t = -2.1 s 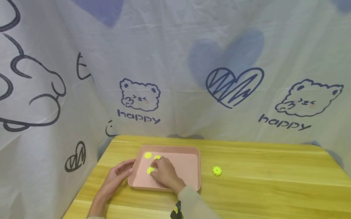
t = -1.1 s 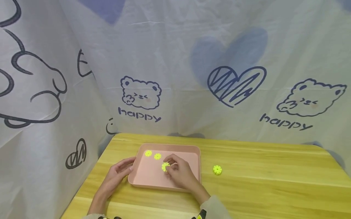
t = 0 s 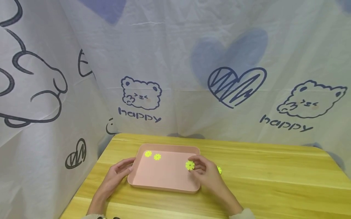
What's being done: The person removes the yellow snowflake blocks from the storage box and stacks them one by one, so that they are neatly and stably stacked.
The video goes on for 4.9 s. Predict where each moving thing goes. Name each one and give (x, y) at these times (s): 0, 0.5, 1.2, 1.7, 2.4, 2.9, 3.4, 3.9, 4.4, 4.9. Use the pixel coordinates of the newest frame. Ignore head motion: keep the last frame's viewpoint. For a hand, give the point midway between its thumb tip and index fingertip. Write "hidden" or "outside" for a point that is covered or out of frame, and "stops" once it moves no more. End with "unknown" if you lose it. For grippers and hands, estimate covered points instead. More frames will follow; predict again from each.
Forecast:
yellow snowflake block: (190, 165) (200, 167) (211, 166) (217, 167) (218, 169) stops
right hand: (188, 163) (197, 165) (208, 164) (214, 164) (214, 167) (214, 167) (214, 167) (213, 167) (213, 167) (209, 162)

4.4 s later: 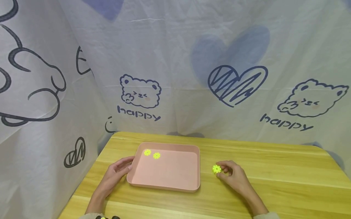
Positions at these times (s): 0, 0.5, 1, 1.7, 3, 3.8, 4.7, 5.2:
yellow snowflake block: (157, 156) (157, 156) (157, 156) (157, 156) (163, 159) (179, 161) (201, 166) (209, 164)
right hand: (213, 166) (208, 161) (182, 159) (161, 152) (163, 155) (179, 158) (199, 162) (206, 161)

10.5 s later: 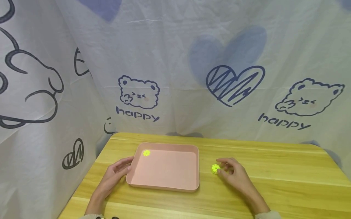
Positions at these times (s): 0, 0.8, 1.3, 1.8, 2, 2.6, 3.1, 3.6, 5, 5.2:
yellow snowflake block: (146, 153) (146, 153) (146, 153) (146, 153) (146, 153) (146, 153) (146, 154) (143, 158) (165, 162) (168, 163)
right hand: (213, 162) (190, 157) (169, 153) (157, 151) (154, 150) (150, 152) (148, 152) (146, 155) (165, 158) (168, 159)

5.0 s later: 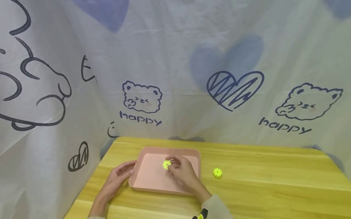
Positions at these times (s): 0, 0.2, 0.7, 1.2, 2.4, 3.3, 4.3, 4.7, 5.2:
yellow snowflake block: (167, 165) (170, 166) (179, 167) (191, 170) (208, 169) (218, 168) (218, 171) stops
right hand: (167, 161) (170, 161) (177, 165) (188, 168) (206, 167) (214, 166) (215, 168) stops

